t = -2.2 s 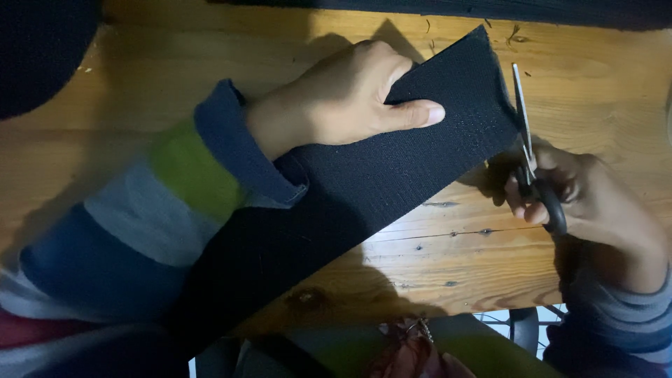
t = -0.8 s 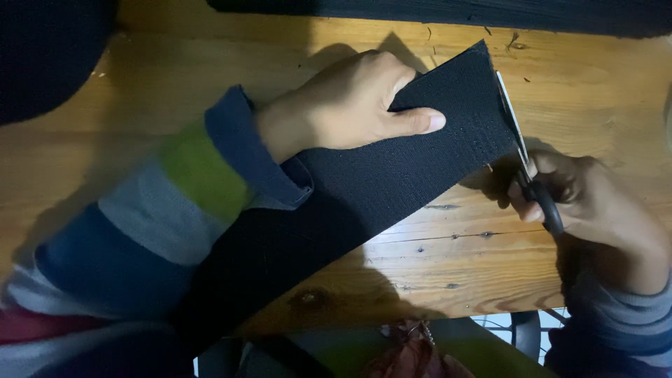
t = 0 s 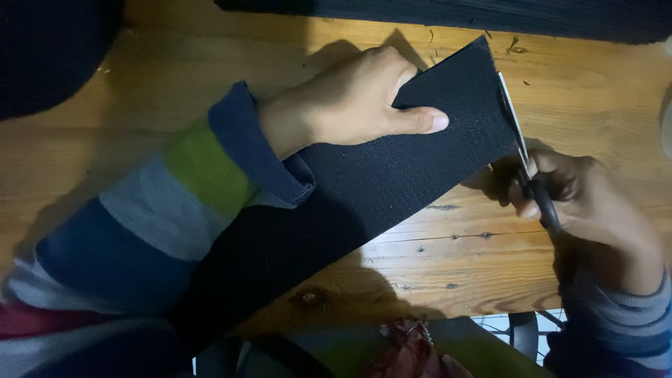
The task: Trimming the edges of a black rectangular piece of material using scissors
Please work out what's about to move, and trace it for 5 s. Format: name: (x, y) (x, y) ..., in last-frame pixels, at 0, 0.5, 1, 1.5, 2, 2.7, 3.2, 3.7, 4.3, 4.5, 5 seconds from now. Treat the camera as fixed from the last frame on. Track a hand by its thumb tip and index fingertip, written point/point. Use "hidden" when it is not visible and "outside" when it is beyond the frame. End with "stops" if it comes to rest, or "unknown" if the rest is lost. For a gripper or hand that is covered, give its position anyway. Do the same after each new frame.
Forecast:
black-handled scissors: (526, 165) (526, 163) (524, 161) (525, 157) (519, 151) (518, 150) (515, 147) (514, 146) (514, 141) (514, 141) (549, 113)
left hand: (443, 122)/(381, 98) (442, 124)/(392, 104) (443, 124)/(437, 84) (443, 125)/(417, 98) (441, 125)/(392, 97) (440, 121)/(423, 105) (441, 126)/(412, 106) (440, 125)/(430, 84) (441, 123)/(434, 88) (441, 124)/(445, 78) (442, 127)/(430, 90)
right hand: (513, 210)/(516, 202) (516, 211)/(516, 202) (512, 206)/(513, 202) (506, 204)/(512, 193) (506, 202)/(510, 193) (506, 198)/(505, 185) (502, 195)/(500, 176) (498, 193)/(506, 178) (492, 188)/(498, 170) (490, 188)/(501, 173) (570, 137)/(526, 156)

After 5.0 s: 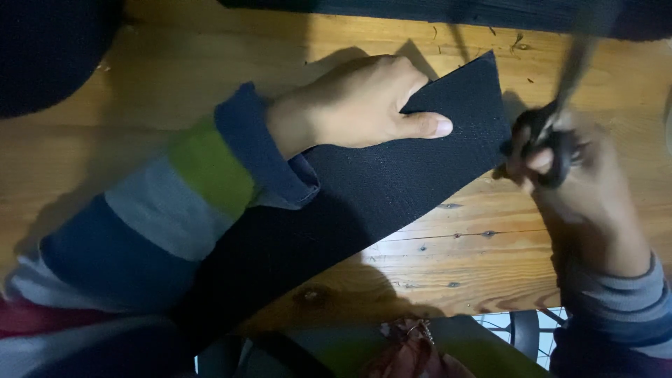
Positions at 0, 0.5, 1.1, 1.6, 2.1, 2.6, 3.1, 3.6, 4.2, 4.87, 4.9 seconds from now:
black-handled scissors: (554, 110) (591, 109) (544, 103) (514, 102) (508, 102) (506, 102) (503, 101) (503, 100) (510, 101) stops
left hand: (447, 126)/(434, 88) (449, 128)/(390, 108) (449, 108)/(405, 110) (448, 114)/(408, 113) (450, 114)/(410, 111) (449, 115)/(409, 112) (450, 115)/(414, 112) (449, 114)/(403, 115) (447, 115)/(410, 115) stops
right hand: (576, 136)/(530, 154) (504, 139)/(557, 115) (514, 168)/(517, 127) (526, 164)/(522, 124) (519, 167)/(521, 123) (517, 164)/(521, 130) (514, 158)/(514, 123) (508, 157)/(519, 127) (504, 147)/(522, 129) (513, 160)/(531, 127) (514, 160)/(533, 126)

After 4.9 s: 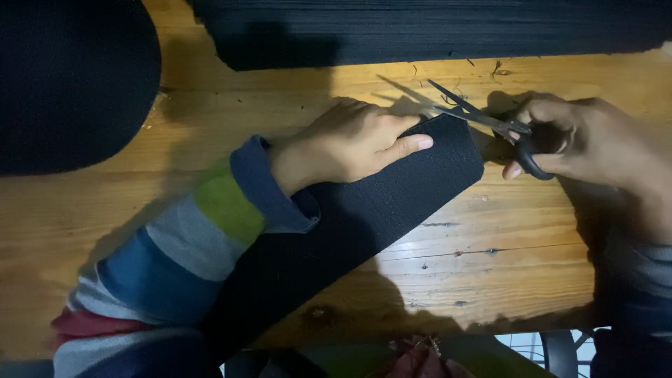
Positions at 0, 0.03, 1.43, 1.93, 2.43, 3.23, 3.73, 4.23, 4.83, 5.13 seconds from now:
black rectangular fabric strip: (346, 224) (346, 224) (349, 223) (348, 224) (347, 224) (350, 223) (349, 224) (352, 227) (356, 234) (357, 234)
black-handled scissors: (501, 126) (501, 126) (502, 131) (500, 129) (498, 127) (531, 114) (518, 112) (525, 127) (506, 155) (503, 154)
left hand: (426, 142)/(396, 144) (426, 143)/(396, 143) (426, 144)/(391, 146) (427, 143)/(391, 146) (426, 143)/(386, 147) (429, 144)/(393, 146) (428, 145)/(393, 147) (432, 157)/(408, 147) (436, 169)/(418, 156) (436, 169)/(412, 164)
right hand: (509, 177)/(525, 145) (510, 177)/(526, 143) (517, 174)/(524, 152) (514, 169)/(525, 152) (517, 164)/(520, 143) (524, 165)/(532, 139) (524, 170)/(534, 129) (530, 182)/(533, 147) (522, 206)/(537, 170) (528, 184)/(528, 164)

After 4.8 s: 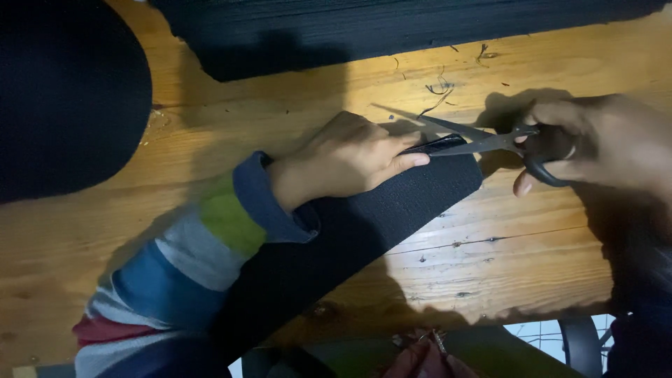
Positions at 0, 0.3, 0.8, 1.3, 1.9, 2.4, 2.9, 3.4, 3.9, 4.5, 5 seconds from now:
black-handled scissors: (503, 141) (500, 140) (499, 140) (500, 139) (503, 136) (520, 121) (520, 131) (509, 138) stops
right hand: (523, 192)/(537, 154) (528, 170)/(527, 148) (523, 181)/(530, 152) (520, 176)/(527, 159) (518, 186)/(530, 158) (513, 161)/(494, 147) (533, 177)/(526, 145) (517, 188)/(535, 158) (509, 187)/(518, 148) (516, 176)/(529, 153) (512, 188)/(512, 144)

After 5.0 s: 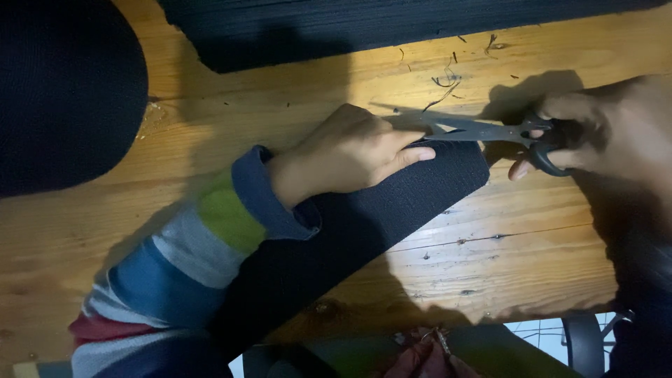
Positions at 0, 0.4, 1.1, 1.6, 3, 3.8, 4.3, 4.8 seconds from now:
black-handled scissors: (511, 133) (513, 129) (506, 128) (523, 111) (510, 130) (505, 132) stops
left hand: (427, 158)/(403, 152) (426, 157)/(399, 151) (426, 157)/(418, 142) (427, 159)/(411, 144) (425, 156)/(402, 150) (424, 158)/(405, 149) (423, 160)/(416, 143) (425, 159)/(399, 151)
right hand: (515, 183)/(516, 139) (529, 169)/(545, 144) (513, 173)/(525, 152) (521, 164)/(542, 143) (523, 178)/(538, 144) (514, 173)/(527, 147) (514, 171)/(533, 148) (514, 167)/(538, 135)

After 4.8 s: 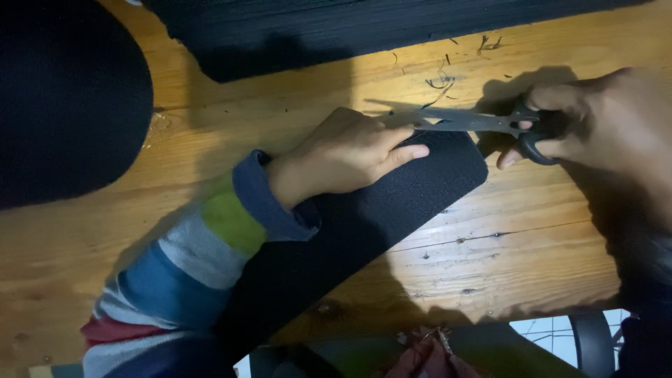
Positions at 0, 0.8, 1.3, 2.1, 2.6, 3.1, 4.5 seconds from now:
black-handled scissors: (501, 124) (498, 125) (497, 125) (527, 94) (538, 136) (530, 155) (500, 153)
left hand: (420, 156)/(396, 149) (420, 157)/(396, 151) (421, 157)/(388, 156) (422, 148)/(398, 147) (414, 141)/(378, 147) (415, 134)/(375, 143) (415, 137)/(374, 149)
right hand: (514, 163)/(536, 131) (511, 160)/(530, 135) (511, 170)/(536, 130) (531, 156)/(545, 113) (539, 156)/(524, 147) (523, 158)/(512, 183) (505, 200)/(509, 185)

